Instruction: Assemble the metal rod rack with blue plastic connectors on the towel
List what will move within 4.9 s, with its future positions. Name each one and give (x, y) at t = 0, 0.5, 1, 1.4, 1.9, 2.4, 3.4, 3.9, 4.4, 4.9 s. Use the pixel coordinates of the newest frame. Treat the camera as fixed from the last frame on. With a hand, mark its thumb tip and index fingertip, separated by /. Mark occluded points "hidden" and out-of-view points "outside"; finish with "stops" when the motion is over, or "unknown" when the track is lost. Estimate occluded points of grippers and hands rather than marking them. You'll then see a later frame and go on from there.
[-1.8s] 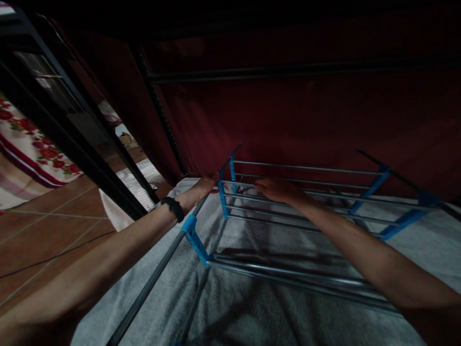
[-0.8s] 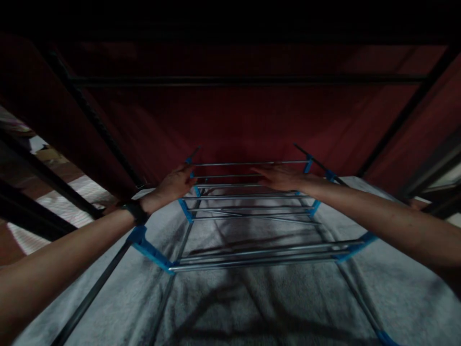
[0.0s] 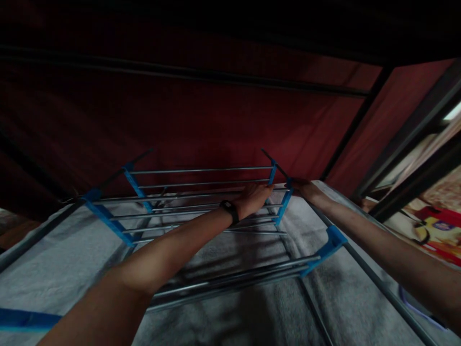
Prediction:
metal rod rack with blue connectors: (209, 221) (209, 220) (208, 219) (209, 220) (209, 221) (210, 221) (210, 220) (212, 224) (210, 229) (211, 231)

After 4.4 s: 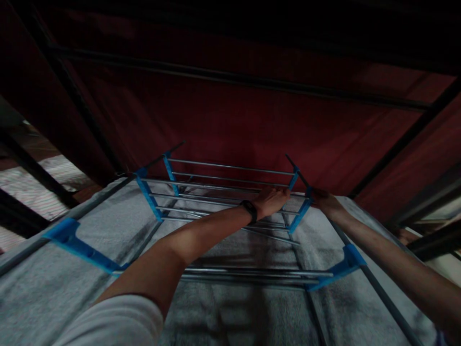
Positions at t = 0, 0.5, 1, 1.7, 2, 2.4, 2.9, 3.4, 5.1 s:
left hand: (289, 199)/(286, 197) (288, 199)/(288, 197) (275, 218)/(281, 213) (291, 215)/(291, 215) (299, 217)/(296, 217) stops

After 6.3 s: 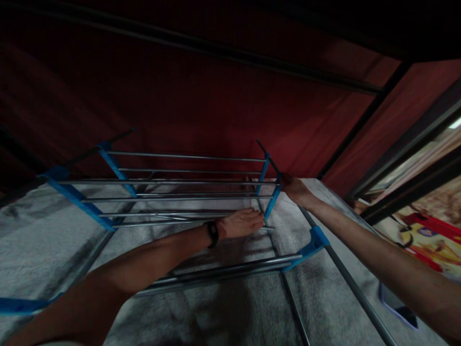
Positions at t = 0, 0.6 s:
left hand: (255, 224)/(263, 224) (245, 214)/(248, 213)

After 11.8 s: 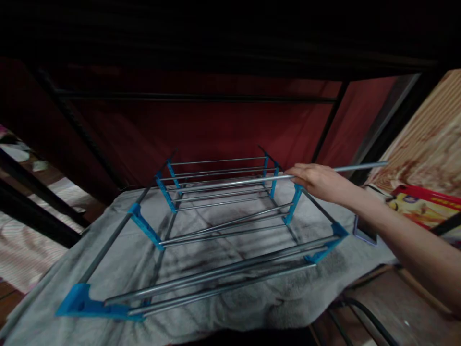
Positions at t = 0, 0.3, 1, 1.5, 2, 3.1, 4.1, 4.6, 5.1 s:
silver metal rod: (277, 177) (255, 217) (199, 220) (211, 217) (214, 217) (229, 206) (235, 208) stops
right hand: (292, 179)/(283, 179) (286, 214)/(273, 212) (314, 178)/(309, 178) (300, 186)/(291, 188) (300, 186)/(292, 190) (251, 206)/(245, 207) (230, 213)/(224, 208) (219, 212)/(211, 212) (222, 212)/(211, 211)

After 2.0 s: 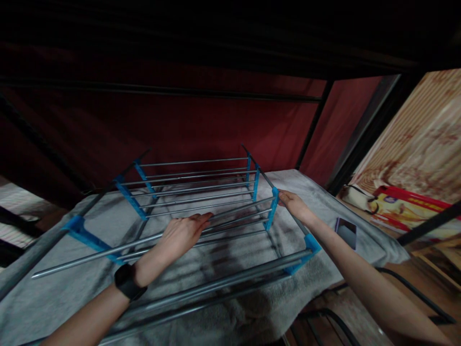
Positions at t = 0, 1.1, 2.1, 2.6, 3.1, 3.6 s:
metal rod rack with blue connectors: (202, 231) (202, 230) (202, 230) (191, 235) (190, 232) (192, 230)
silver metal rod: (176, 232) (199, 216) (205, 219) stops
left hand: (207, 222)/(212, 213) (205, 221)/(211, 217) (148, 235)/(157, 228) (105, 217)/(110, 208) (93, 224)/(95, 228) (93, 220)/(98, 228)
right hand: (277, 193)/(271, 196) (222, 215)/(218, 216) (198, 225)/(194, 218) (186, 224)/(177, 224) (189, 224)/(178, 222) (153, 228)/(138, 229)

